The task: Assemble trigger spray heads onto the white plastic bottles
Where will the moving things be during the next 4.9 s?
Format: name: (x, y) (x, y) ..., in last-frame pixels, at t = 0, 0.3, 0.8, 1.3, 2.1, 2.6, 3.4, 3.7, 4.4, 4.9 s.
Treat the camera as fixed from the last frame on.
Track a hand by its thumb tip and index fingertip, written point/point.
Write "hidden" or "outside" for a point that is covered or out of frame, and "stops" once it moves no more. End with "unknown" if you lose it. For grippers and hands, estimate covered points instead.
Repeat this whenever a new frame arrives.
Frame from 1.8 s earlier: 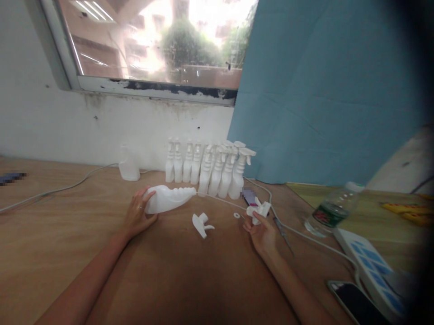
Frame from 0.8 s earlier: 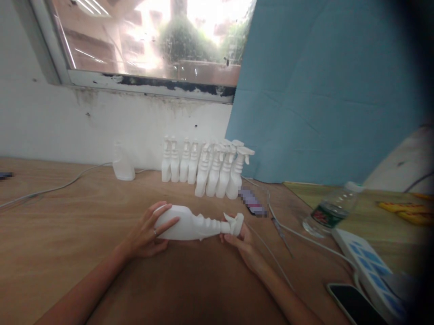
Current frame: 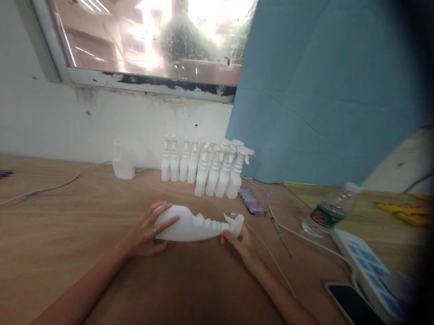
white plastic bottle: (186, 226) (187, 226) (185, 226) (186, 231) (157, 245) (156, 245) (182, 221) (166, 198) (182, 177) (191, 177)
white trigger spray head: (235, 225) (236, 225) (233, 225) (238, 231) (216, 248) (216, 249) (227, 221) (190, 171) (185, 149) (194, 148)
left hand: (165, 236)/(178, 217) (166, 237)/(179, 217) (166, 237)/(179, 217) (166, 241)/(179, 218) (193, 260)/(204, 230) (193, 260)/(201, 233) (166, 221)/(170, 204) (159, 204)/(155, 191) (185, 187)/(177, 185) (198, 186)/(187, 185)
right hand: (225, 229)/(227, 218) (224, 228)/(227, 218) (222, 231)/(222, 221) (223, 233)/(226, 238) (200, 255)/(199, 240) (199, 257)/(200, 246) (222, 230)/(223, 220) (215, 235)/(213, 220) (210, 245)/(204, 222) (210, 245)/(203, 224)

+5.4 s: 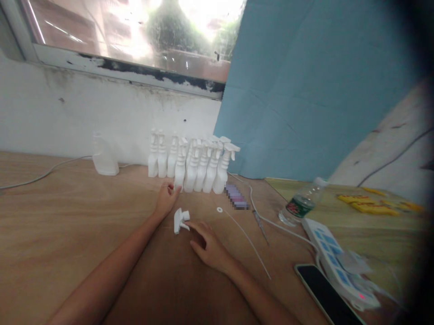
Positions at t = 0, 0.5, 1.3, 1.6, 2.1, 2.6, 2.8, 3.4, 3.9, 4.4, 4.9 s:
white trigger spray head: (180, 220) (177, 228) (170, 224) (171, 224) (178, 225) (177, 226) (176, 227) (175, 227) (177, 231) stops
small white gasket ring: (220, 209) (217, 211) (179, 219) hidden hidden hidden hidden hidden hidden hidden hidden
thin translucent dip tube: (250, 241) (250, 241) (250, 241) (250, 241) (250, 241) (250, 241) (250, 241) (251, 235) (226, 231) (213, 198) (210, 196)
left hand: (180, 187)/(175, 188) (181, 240)/(185, 226) (177, 226)/(178, 217) (177, 228)/(182, 222) (176, 231)/(183, 222) (176, 232)/(183, 224) (177, 232)/(183, 225) (174, 232)/(182, 222) (175, 238)/(182, 222) (176, 237)/(186, 223) (177, 238)/(186, 222)
right hand: (195, 240)/(187, 223) (219, 211)/(216, 211) (188, 229)/(178, 225) (186, 229)/(179, 223) (184, 229)/(179, 221) (185, 229)/(179, 223) (185, 230)/(179, 223) (229, 214)/(226, 214) (204, 207)/(201, 201) (193, 216)/(191, 222) (191, 216)/(188, 222)

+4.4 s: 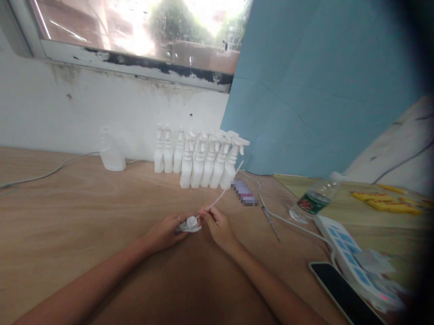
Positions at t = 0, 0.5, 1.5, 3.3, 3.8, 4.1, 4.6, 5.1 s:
white trigger spray head: (191, 225) (191, 225) (190, 226) (182, 257) (219, 227) (227, 232) (226, 224) (238, 211)
thin translucent dip tube: (224, 192) (220, 191) (203, 192) (184, 211) (199, 197) (182, 212) (184, 216) (199, 196)
white plastic bottle: (112, 154) (112, 154) (112, 154) (117, 153) (114, 156) (112, 158) (133, 181) (139, 186)
left hand: (185, 232)/(194, 219) (186, 233)/(195, 217) (186, 233)/(196, 216) (127, 165)/(109, 159) unknown
right hand: (202, 210)/(200, 217) (201, 211)/(197, 217) (193, 215)/(192, 221) (192, 273)/(179, 252) (226, 209)/(208, 206) (233, 201)/(221, 219) (227, 224)/(218, 213) (236, 204)/(232, 202)

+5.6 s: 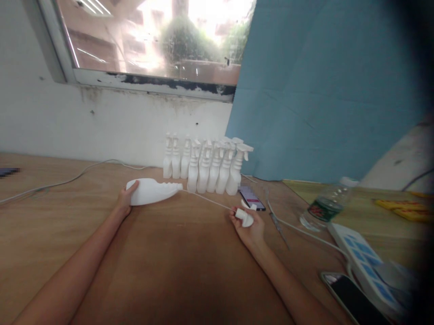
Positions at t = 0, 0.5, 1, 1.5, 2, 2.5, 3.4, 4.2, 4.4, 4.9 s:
white trigger spray head: (245, 216) (244, 215) (236, 214) (228, 215) stops
thin translucent dip tube: (208, 200) (208, 200) (210, 208) hidden hidden hidden hidden hidden hidden hidden
white plastic bottle: (151, 191) (151, 192) (173, 204) (183, 211) stops
left hand: (139, 182)/(139, 183) (140, 182)/(139, 183) (161, 190)/(160, 190) (171, 196)/(169, 195) stops
right hand: (245, 209)/(241, 206) (244, 209)/(240, 207) (233, 211)/(233, 206) (222, 215)/(222, 209) (217, 222)/(222, 210) (217, 220)/(224, 210) (214, 223)/(221, 214) (217, 217)/(224, 228) (214, 220)/(217, 223) (228, 207)/(217, 215)

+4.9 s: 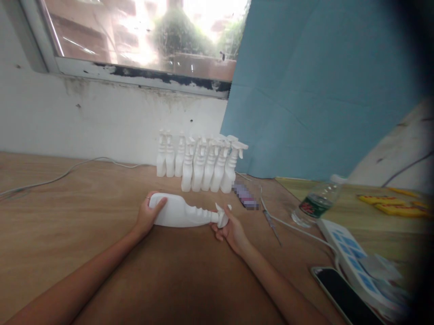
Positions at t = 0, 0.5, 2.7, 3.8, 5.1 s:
white trigger spray head: (222, 216) (225, 217) (178, 141) stops
white plastic bottle: (178, 211) (180, 213) (177, 173) stops
left hand: (165, 198)/(161, 196) (169, 204)/(166, 199) (183, 188)/(175, 181) (181, 190)/(173, 184) (179, 185)/(174, 178)
right hand: (223, 205)/(212, 214) (218, 213)/(220, 215) (198, 213)/(198, 216) (199, 214)/(199, 216) (201, 209)/(200, 216)

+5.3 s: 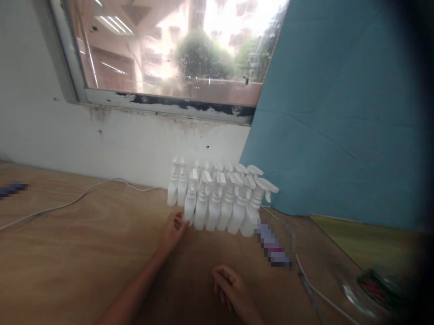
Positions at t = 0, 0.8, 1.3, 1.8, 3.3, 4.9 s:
white trigger spray head: (194, 176) (192, 177) (192, 177) (192, 177) (193, 176) (237, 320)
white plastic bottle: (190, 207) (188, 209) (188, 209) (188, 209) (189, 205) outside
left hand: (187, 221)/(182, 213) (179, 216)/(176, 218) (168, 216)/(167, 230) (174, 220)/(177, 226) (192, 218)/(182, 206) (184, 303)/outside
right hand: (213, 270)/(211, 277) (212, 273)/(211, 276) (236, 261)/(226, 266) (210, 281)/(204, 266) (207, 285)/(192, 275) outside/(208, 305)

